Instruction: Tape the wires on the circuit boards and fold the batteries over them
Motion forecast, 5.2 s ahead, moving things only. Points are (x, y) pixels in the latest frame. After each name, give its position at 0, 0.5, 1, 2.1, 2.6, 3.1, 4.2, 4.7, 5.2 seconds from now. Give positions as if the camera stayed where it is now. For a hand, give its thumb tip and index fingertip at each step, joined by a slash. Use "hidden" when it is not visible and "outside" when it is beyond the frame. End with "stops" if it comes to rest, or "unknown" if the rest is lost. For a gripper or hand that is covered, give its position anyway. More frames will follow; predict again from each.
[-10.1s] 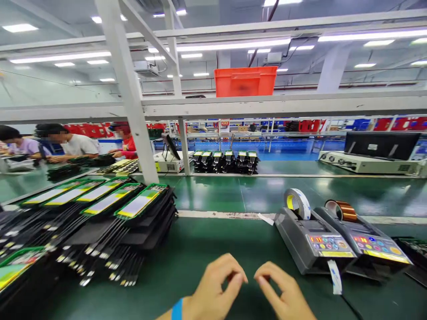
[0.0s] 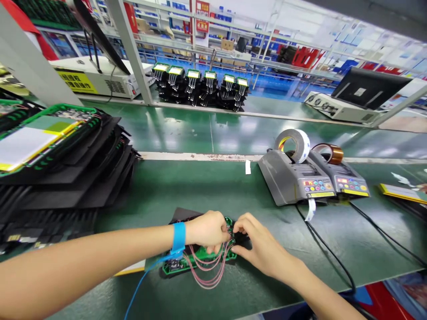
green housing with circuit board and wires: (200, 252) (199, 247) (204, 239) (203, 241) (206, 238) hidden (197, 243) stops
strip of black double-sided tape: (311, 210) (311, 210) (311, 210) (311, 210) (311, 210) (315, 206) (210, 248) (210, 244) (210, 244)
left hand: (228, 239)/(224, 250) (218, 211)/(213, 220) (185, 252)/(201, 230) (193, 265)/(202, 261) (190, 271)/(200, 260) unknown
right hand: (238, 246)/(235, 235) (227, 248)/(227, 257) (228, 244)/(223, 247) (227, 267)/(233, 256) (250, 256)/(246, 243) (317, 215)/(318, 217) (206, 256)/(209, 239) (208, 224)/(207, 197) (211, 231)/(211, 235)

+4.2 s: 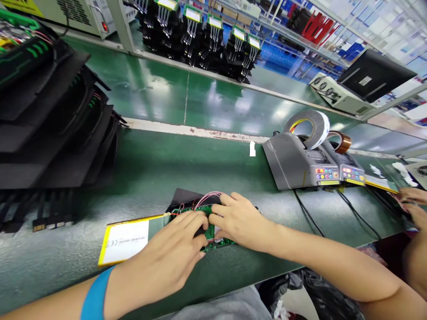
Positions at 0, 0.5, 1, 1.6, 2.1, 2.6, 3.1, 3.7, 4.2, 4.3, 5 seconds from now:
white tape backing strip: hidden hidden hidden hidden hidden hidden hidden (218, 231) (223, 237) (230, 275) (263, 176)
left hand: (200, 249)/(210, 245) (201, 250)/(211, 249) (200, 250)/(213, 248) (202, 250)/(208, 249) (201, 249)/(208, 249) (202, 250)/(206, 250) (201, 251)/(206, 252) (202, 250)/(211, 242) (202, 248)/(211, 242) (202, 248)/(212, 241) (212, 205)/(206, 210)
right hand: (212, 239)/(215, 223) (213, 207)/(214, 179) (219, 216)/(217, 219) (212, 212)/(216, 216) (214, 213)/(216, 217) (213, 218)/(215, 219) (220, 214)/(218, 217) (222, 214)/(221, 216) (242, 239)/(236, 240) (256, 251)/(250, 257) (233, 217)/(227, 205)

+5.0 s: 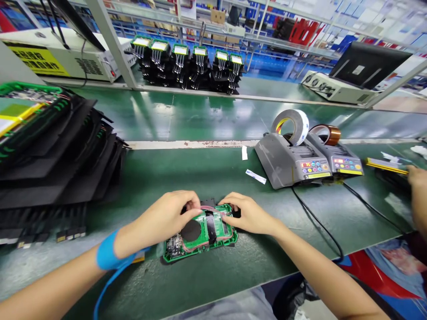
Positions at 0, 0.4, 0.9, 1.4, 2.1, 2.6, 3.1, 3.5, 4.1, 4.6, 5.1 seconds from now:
green housing with circuit board and wires: (200, 234) (201, 231) (201, 233) (202, 232) (202, 231) (197, 234) (193, 236) (186, 239) (193, 236) (196, 236) (201, 234)
silver battery with yellow edges: (137, 252) (137, 252) (137, 252) (137, 252) (137, 252) (138, 245) (122, 260) (193, 239) (214, 233) (217, 227) (218, 227)
left hand: (200, 208)/(195, 213) (178, 220)/(196, 217) (188, 221)/(203, 216) (188, 223)/(208, 213) (187, 231)/(204, 223) (142, 259)/(148, 214) (122, 276)/(135, 219) (165, 233)/(178, 227) (181, 223)/(180, 228) (179, 251)/(189, 223) (179, 247)/(185, 226)
right hand: (224, 218)/(218, 207) (226, 213)/(218, 206) (228, 211)/(221, 208) (224, 213)/(215, 208) (212, 233)/(207, 215) (208, 240)/(208, 218) (195, 244)/(187, 210) (195, 263)/(202, 211) (221, 246)/(226, 212) stops

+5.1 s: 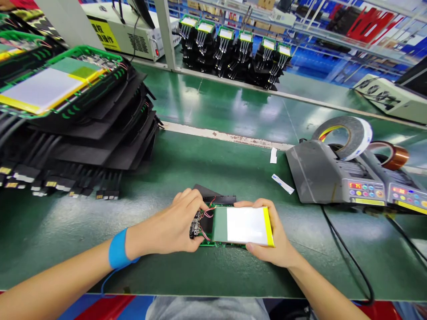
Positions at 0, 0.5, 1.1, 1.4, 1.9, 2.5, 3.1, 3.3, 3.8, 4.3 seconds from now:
green housing with circuit board and wires: (222, 228) (225, 226) (220, 228) (218, 228) (216, 227) (216, 227) (216, 225) (216, 224) (215, 228) (213, 230)
silver battery with yellow edges: (243, 226) (236, 224) (233, 226) (233, 226) (230, 226) (229, 226) (226, 224) (225, 222) (222, 226) (219, 227)
left hand: (198, 234)/(206, 214) (198, 230)/(204, 214) (195, 224)/(204, 217) (203, 217)/(205, 220) (191, 241)/(202, 223) (195, 225)/(199, 228) (195, 217)/(201, 199) (197, 219)/(203, 200) (194, 226)/(201, 204) (203, 234)/(206, 219)
right hand: (247, 246)/(254, 210) (243, 243)/(234, 211) (230, 243)/(230, 216) (229, 243)/(230, 215) (226, 241)/(227, 214) (227, 242)/(227, 215) (223, 240)/(222, 214) (223, 240)/(222, 215) (220, 241)/(219, 215) (215, 252)/(215, 213)

